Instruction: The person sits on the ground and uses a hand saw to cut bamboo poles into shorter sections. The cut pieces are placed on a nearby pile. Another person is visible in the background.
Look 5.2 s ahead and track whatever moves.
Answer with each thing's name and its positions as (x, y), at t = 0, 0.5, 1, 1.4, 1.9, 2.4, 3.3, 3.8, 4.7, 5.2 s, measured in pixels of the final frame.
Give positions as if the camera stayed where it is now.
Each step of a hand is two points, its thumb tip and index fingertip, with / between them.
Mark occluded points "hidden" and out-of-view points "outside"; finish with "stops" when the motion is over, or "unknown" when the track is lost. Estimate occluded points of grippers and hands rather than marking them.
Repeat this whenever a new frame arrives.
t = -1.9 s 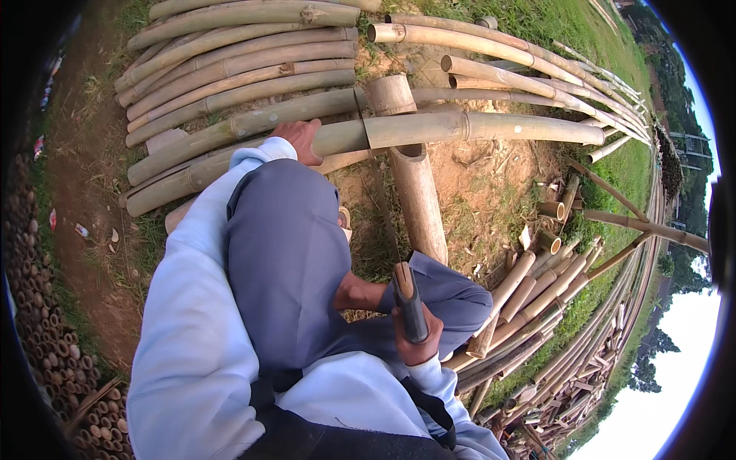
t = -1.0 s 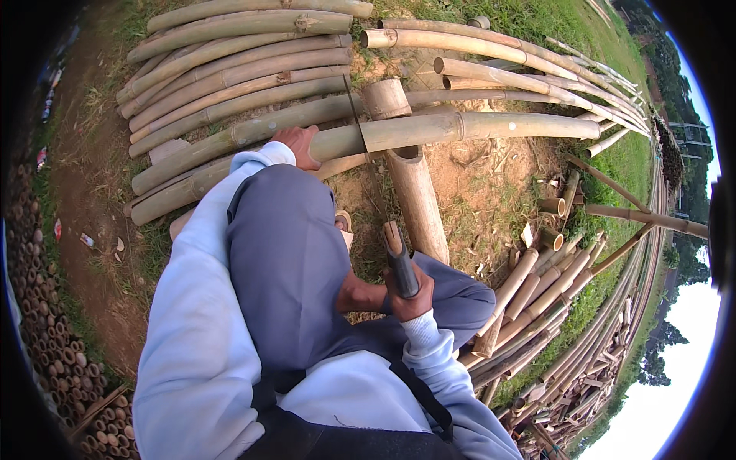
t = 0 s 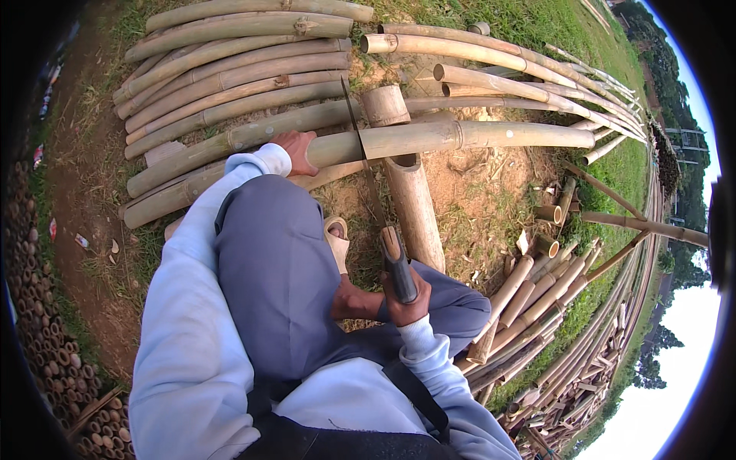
hand saw: (374, 190) (381, 195) (378, 192) (377, 143) (377, 142) (383, 156) (386, 188) (383, 170) (390, 216) (477, 198)
thick green bamboo section: (228, 175) (221, 176) (215, 176) (216, 173) (261, 161) (264, 160) (260, 168) (259, 166) (245, 177) (226, 94)
thick pale bamboo pole: (483, 133) (483, 134) (482, 134) (492, 140) (494, 143) (496, 142) (473, 139) stops
left hand: (312, 171)/(311, 137) (312, 171)/(311, 138) (310, 171)/(307, 135) (321, 171)/(316, 145) (319, 168)/(316, 148) (323, 167)/(318, 149) (313, 170)/(315, 142) (317, 171)/(318, 134) (314, 182)/(314, 142) (315, 90)/(319, 51)
right hand: (385, 278)/(390, 272) (393, 280)/(397, 271) (391, 277)/(394, 271) (385, 229)/(390, 228) (381, 220)/(385, 219) (387, 238)/(391, 234) (398, 274)/(403, 268) (394, 256)/(399, 253) (406, 308)/(410, 303) (459, 324)/(464, 314)

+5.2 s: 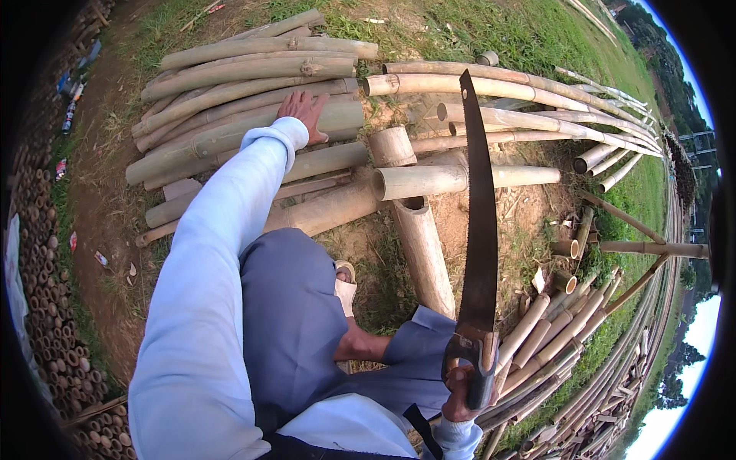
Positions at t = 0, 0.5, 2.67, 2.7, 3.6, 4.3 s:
hand saw: (480, 242) (530, 281) (476, 269) stops
thick pale bamboo pole: (460, 178) (484, 182) (292, 208) stops
thin bamboo stick: (282, 192) (282, 192) (282, 192) (282, 192) (229, 209) (234, 205)
left hand: (322, 134)/(323, 94) (397, 188)/(381, 148) (211, 210)/(207, 197) (219, 209)/(215, 199) (240, 212)/(236, 202) (224, 218)/(223, 203)
right hand: (457, 371)/(464, 361) (494, 314)/(501, 310) (423, 298)/(441, 276) (423, 299)/(440, 277) (417, 266)/(427, 246) (416, 255)/(428, 233)

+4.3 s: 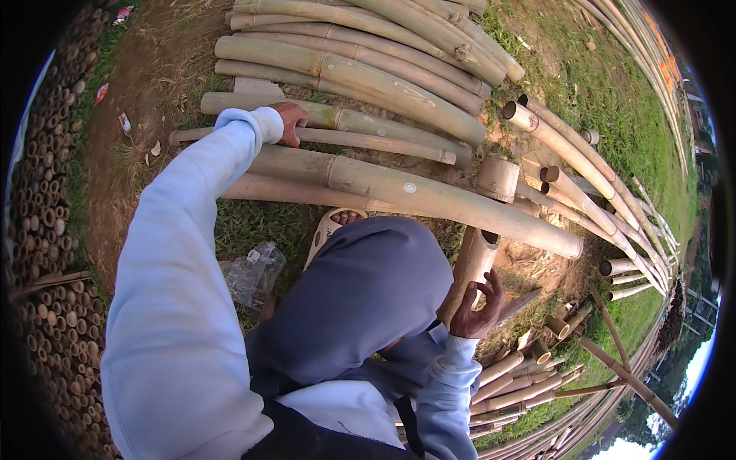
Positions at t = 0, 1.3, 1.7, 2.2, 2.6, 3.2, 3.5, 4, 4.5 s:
thick pale bamboo pole: (397, 186) (397, 186) (397, 186) (397, 186) (397, 186) (397, 186) (496, 204) (528, 183) hidden
thin bamboo stick: (316, 137) (384, 176) (428, 186) (443, 188) (446, 185) (608, 215) (594, 328) (580, 326) (593, 330)
left hand: (292, 142)/(297, 125) (413, 203)/(403, 172) (437, 210)/(458, 161) (453, 214)/(468, 168) (461, 194)/(466, 166) (528, 273)/(558, 284) (513, 231)/(535, 199) (515, 209)/(548, 179) unknown
right hand: (475, 283)/(494, 271) (513, 251)/(519, 226) (502, 228)/(510, 207) (479, 322)/(501, 315) (494, 304)/(521, 298) (500, 295)/(516, 297) (492, 333)/(496, 337) (483, 328)/(484, 332) (484, 323)/(490, 323)

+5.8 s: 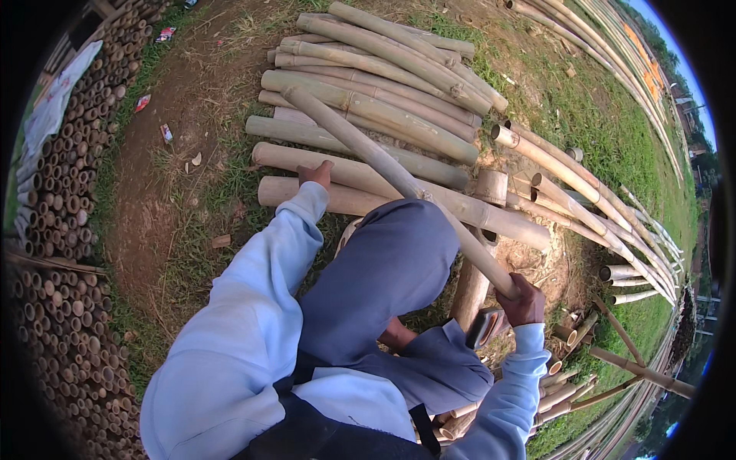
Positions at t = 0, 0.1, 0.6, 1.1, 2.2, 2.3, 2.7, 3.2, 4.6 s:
hand saw: (495, 324) (495, 324) (495, 324) (495, 324) (495, 324) (495, 324) (495, 324) (512, 319) (477, 253)
thick pale bamboo pole: (397, 187) (411, 196) (411, 196) (411, 196) (411, 196) (411, 196) (411, 196) (458, 212) (435, 204)
thin bamboo stick: (403, 181) (397, 188) (368, 173) (381, 171) (371, 174) (376, 174) (396, 180) (402, 181) (381, 175)
left hand: (329, 165)/(313, 163) (353, 166)/(323, 149) (359, 186)/(359, 154) (366, 180)/(357, 157) (366, 185)/(362, 160) (371, 185)/(371, 160) (443, 226)/(461, 185) (443, 216)/(456, 190) (419, 210)/(430, 183)
right hand: (497, 289)/(508, 276) (498, 274)/(507, 261) (470, 225)/(473, 205) (479, 209)/(481, 188) (482, 221)/(481, 202) (484, 224)/(483, 206) (483, 225)/(484, 207) (478, 319)/(492, 323) (458, 327)/(465, 332)

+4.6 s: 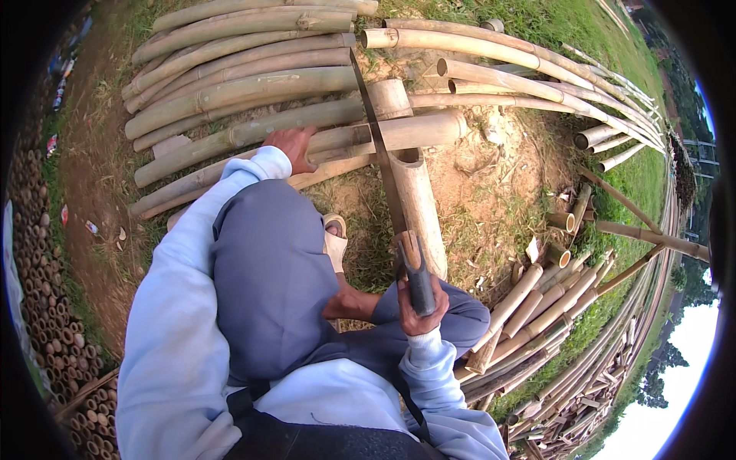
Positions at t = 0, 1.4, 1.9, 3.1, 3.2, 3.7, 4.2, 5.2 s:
hand saw: (389, 184) (381, 165) (380, 173) (392, 226) (381, 168) (382, 174) (376, 134) (395, 223)
right hand: (400, 282)/(412, 285) (387, 265)/(392, 258) (388, 277)/(392, 276) (399, 334)/(405, 321) (388, 267)/(393, 263) (394, 276)/(397, 273) (383, 234)/(387, 228) (402, 335)/(407, 322)

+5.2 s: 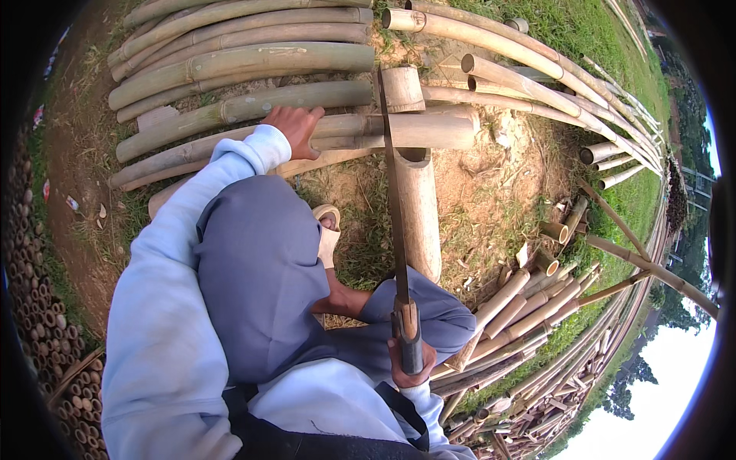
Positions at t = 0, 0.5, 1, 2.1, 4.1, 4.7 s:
hand saw: (396, 224) (393, 206) (391, 135) (386, 216) (382, 125) (379, 122)
thick green bamboo section: (238, 62) (238, 62) (238, 62) (238, 62) (236, 62) (191, 65)
thick pale bamboo pole: (320, 143) (317, 143) (322, 148) (311, 144) (291, 145) (291, 145)
left hand: (313, 156)/(316, 115) (312, 155)/(317, 114) (314, 156)/(317, 120) (307, 151)/(311, 111) (275, 71)/(285, 44) (285, 151)/(285, 128)
right hand: (392, 341)/(397, 328) (388, 324)/(392, 312) (375, 238)/(383, 231) (382, 331)/(390, 318) (370, 234)/(375, 231) (371, 220)/(379, 216)

